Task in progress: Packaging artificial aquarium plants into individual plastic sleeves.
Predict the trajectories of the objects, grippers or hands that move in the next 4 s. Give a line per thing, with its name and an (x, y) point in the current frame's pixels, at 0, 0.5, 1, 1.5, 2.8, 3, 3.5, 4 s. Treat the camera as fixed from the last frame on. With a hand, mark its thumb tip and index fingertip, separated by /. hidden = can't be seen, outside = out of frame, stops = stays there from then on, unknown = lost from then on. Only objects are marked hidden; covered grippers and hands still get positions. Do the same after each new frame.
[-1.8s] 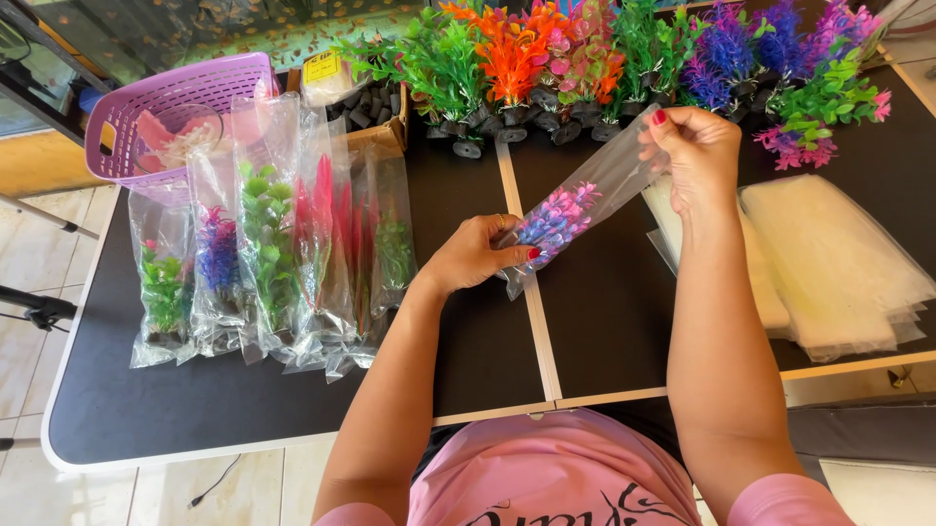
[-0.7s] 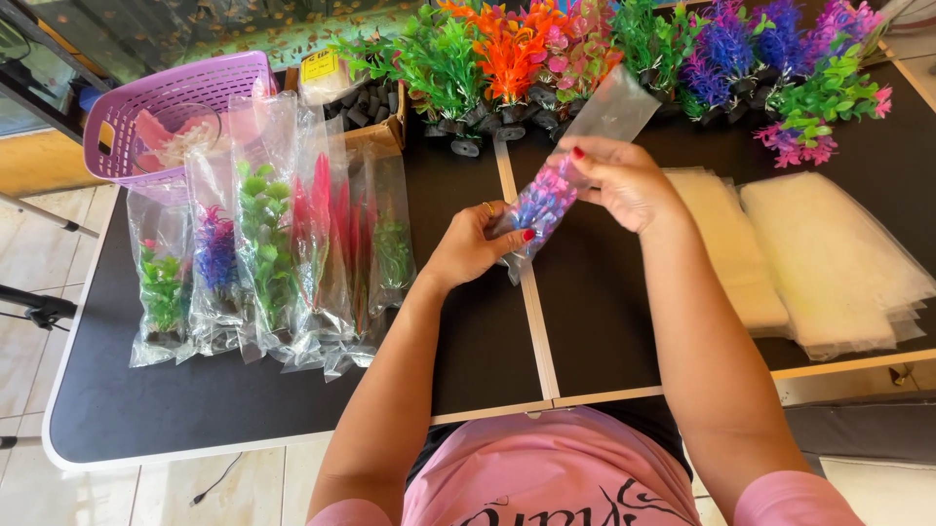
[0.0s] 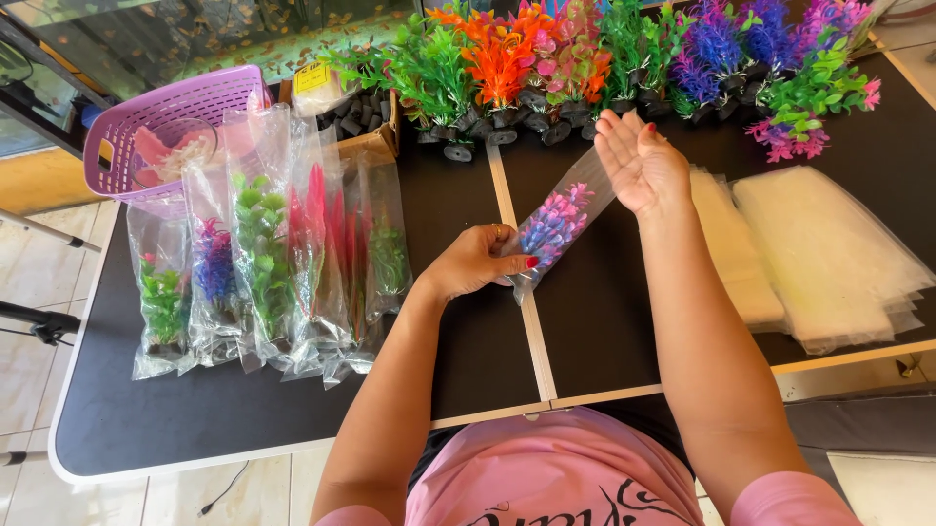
pink and blue plant in clear sleeve: (563, 216) (560, 224) (524, 235) (174, 236) (222, 254) stops
left hand: (538, 266)/(526, 263) (532, 271)/(514, 268) (499, 278)/(462, 282) (218, 286)/(212, 286) (282, 232)/(238, 208) (436, 224)/(421, 192) (545, 262)/(528, 229) (543, 263)/(529, 230)
right hand: (651, 120)/(623, 114) (639, 128)/(616, 118) (600, 133)/(587, 133) (570, 162)/(561, 162) (540, 189)/(532, 186) (538, 193)/(530, 190) (646, 229)/(689, 183) (700, 255)/(701, 255)

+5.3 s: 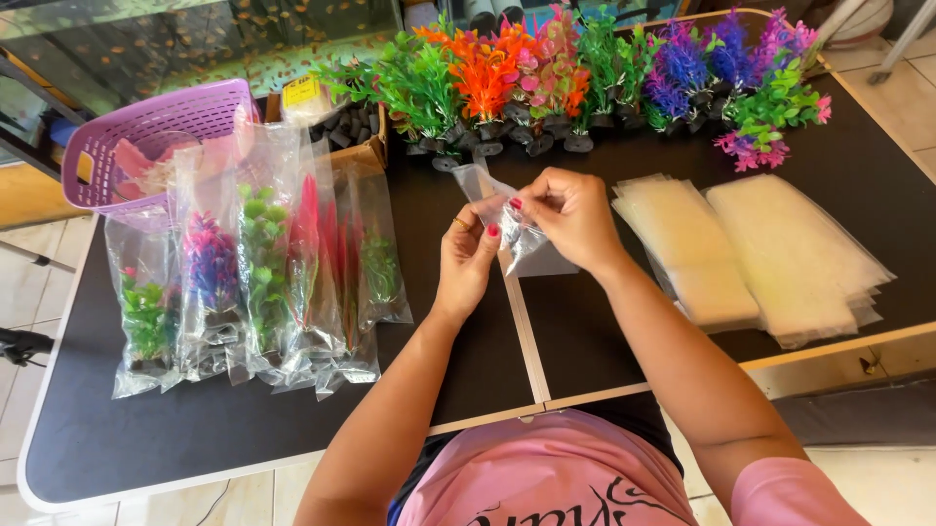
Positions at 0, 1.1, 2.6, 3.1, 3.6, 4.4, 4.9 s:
empty clear plastic sleeve: (512, 226) (522, 236) (522, 199) (514, 251) (529, 248) (532, 279) (518, 287)
left hand: (499, 223)/(503, 197) (507, 223)/(507, 237) (451, 200)/(453, 211) (496, 223)/(506, 225) (489, 220)/(487, 218) (508, 231)/(504, 231) (518, 234)/(507, 235)
right hand: (519, 200)/(518, 201) (522, 204)/(522, 202) (597, 162)/(595, 173) (494, 268)/(485, 254) (510, 225)/(522, 238) (513, 217)/(505, 224) (511, 217)/(515, 229)

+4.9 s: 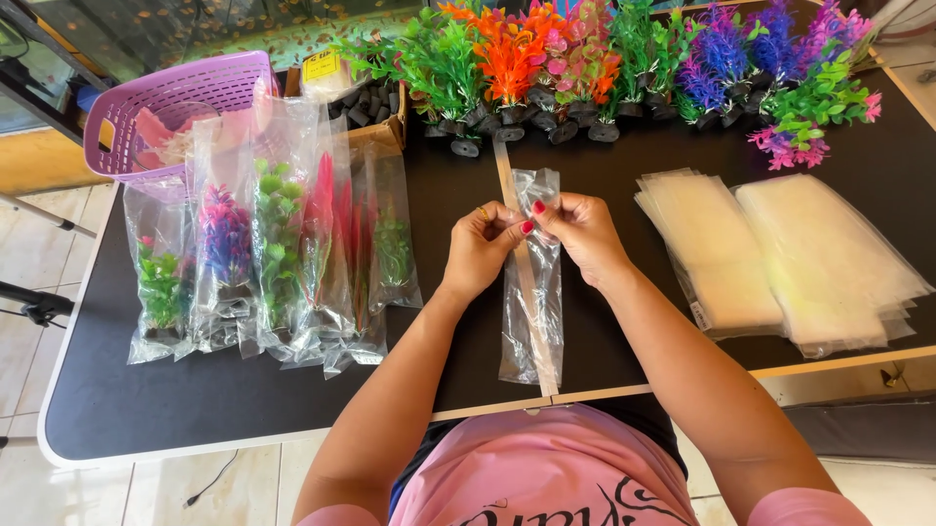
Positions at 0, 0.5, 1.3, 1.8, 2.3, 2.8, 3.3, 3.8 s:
empty clear plastic sleeve: (532, 278) (546, 268) (537, 221) (553, 201) (547, 196) (520, 229) (525, 254) (507, 258)
left hand: (536, 223)/(524, 224) (541, 233)/(530, 223) (543, 234)/(534, 233) (537, 245)/(528, 241) (524, 233)/(525, 239) (511, 217)/(511, 216) (515, 204)/(520, 220) (514, 207)/(515, 213)
right hand: (530, 206)/(533, 218) (536, 198)/(549, 212) (537, 199)/(541, 204) (557, 184)/(560, 188) (537, 206)/(545, 185) (517, 226)/(515, 206) (528, 207)/(526, 215) (520, 210)/(515, 211)

